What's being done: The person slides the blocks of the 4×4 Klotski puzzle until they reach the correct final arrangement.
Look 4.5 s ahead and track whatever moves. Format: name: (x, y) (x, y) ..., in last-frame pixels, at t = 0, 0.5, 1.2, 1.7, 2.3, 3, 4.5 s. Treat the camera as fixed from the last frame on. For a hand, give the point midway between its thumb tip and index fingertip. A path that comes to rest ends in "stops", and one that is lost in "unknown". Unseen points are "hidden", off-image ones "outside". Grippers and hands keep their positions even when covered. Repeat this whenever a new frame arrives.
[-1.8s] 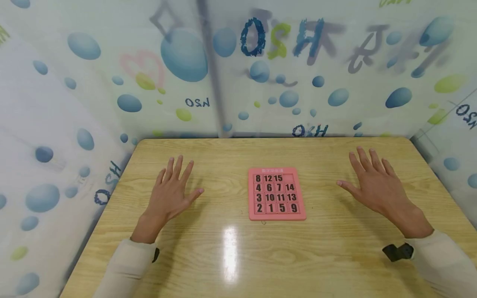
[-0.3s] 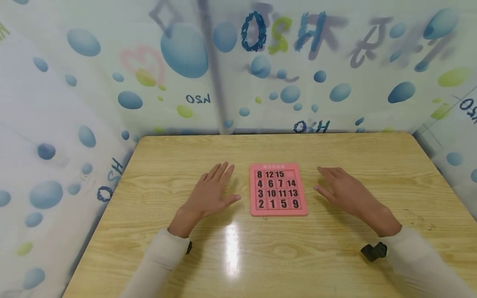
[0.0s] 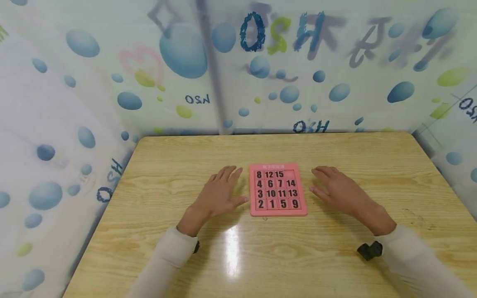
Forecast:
pink number 14 tile: (291, 183) (291, 183) (290, 183) (291, 180) (290, 175) (289, 174) (290, 171)
left hand: (240, 183) (250, 187) (252, 193) unknown
right hand: (308, 181) (292, 193) (288, 195) (287, 193) (286, 189) (286, 187) (288, 198)

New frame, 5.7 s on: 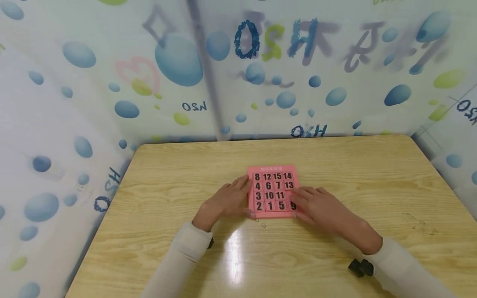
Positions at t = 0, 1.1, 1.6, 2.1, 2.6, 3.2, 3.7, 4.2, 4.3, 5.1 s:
pink number 9 tile: (293, 205) (292, 200) (291, 195) (291, 195) (292, 196) (293, 203) stops
right hand: (287, 206) (289, 212) (288, 206) (286, 207) (287, 209) (288, 216) (287, 211) (283, 197) (283, 198) (285, 205)

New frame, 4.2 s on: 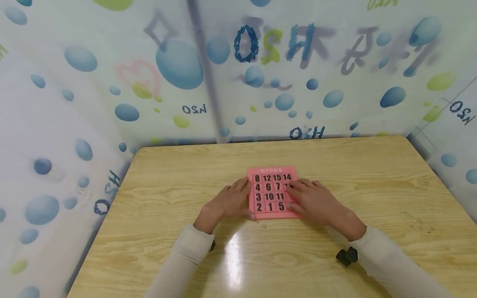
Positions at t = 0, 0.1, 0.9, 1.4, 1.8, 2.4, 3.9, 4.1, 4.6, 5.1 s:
pink number 13 tile: (288, 186) (288, 186) (289, 193) (290, 197) (289, 197) (289, 197) (289, 197) (289, 197) (289, 197) hidden
right hand: (283, 198) (283, 198) (285, 206) (285, 209) (283, 202) (280, 190) (282, 198) (282, 198) (278, 193) (270, 190)

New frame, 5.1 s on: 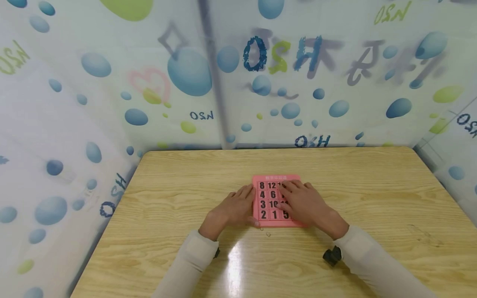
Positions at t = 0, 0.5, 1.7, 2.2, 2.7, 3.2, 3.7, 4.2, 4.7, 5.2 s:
pink number 15 tile: (282, 185) (285, 185) (292, 184) stops
right hand: (275, 196) (278, 196) (282, 194) (266, 197) (268, 196) (272, 195) (276, 195) (268, 193) (258, 196) (261, 195)

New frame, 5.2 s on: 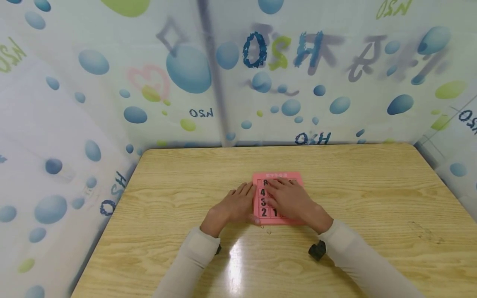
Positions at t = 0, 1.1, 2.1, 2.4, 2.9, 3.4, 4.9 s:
right hand: (261, 193) (268, 194) (259, 202) (258, 201) (258, 198) (257, 196) (260, 207)

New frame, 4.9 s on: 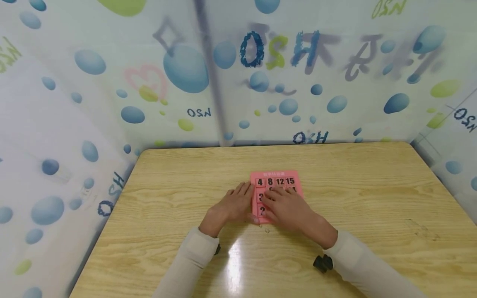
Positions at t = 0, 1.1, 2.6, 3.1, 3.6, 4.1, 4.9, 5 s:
pink number 2 tile: (262, 211) (262, 211) (262, 211) (263, 212) (263, 210) (263, 208) (262, 201) (262, 201)
right hand: (259, 206) (259, 204) (258, 204) (258, 216) (259, 220) (260, 218) (259, 212) (259, 211)

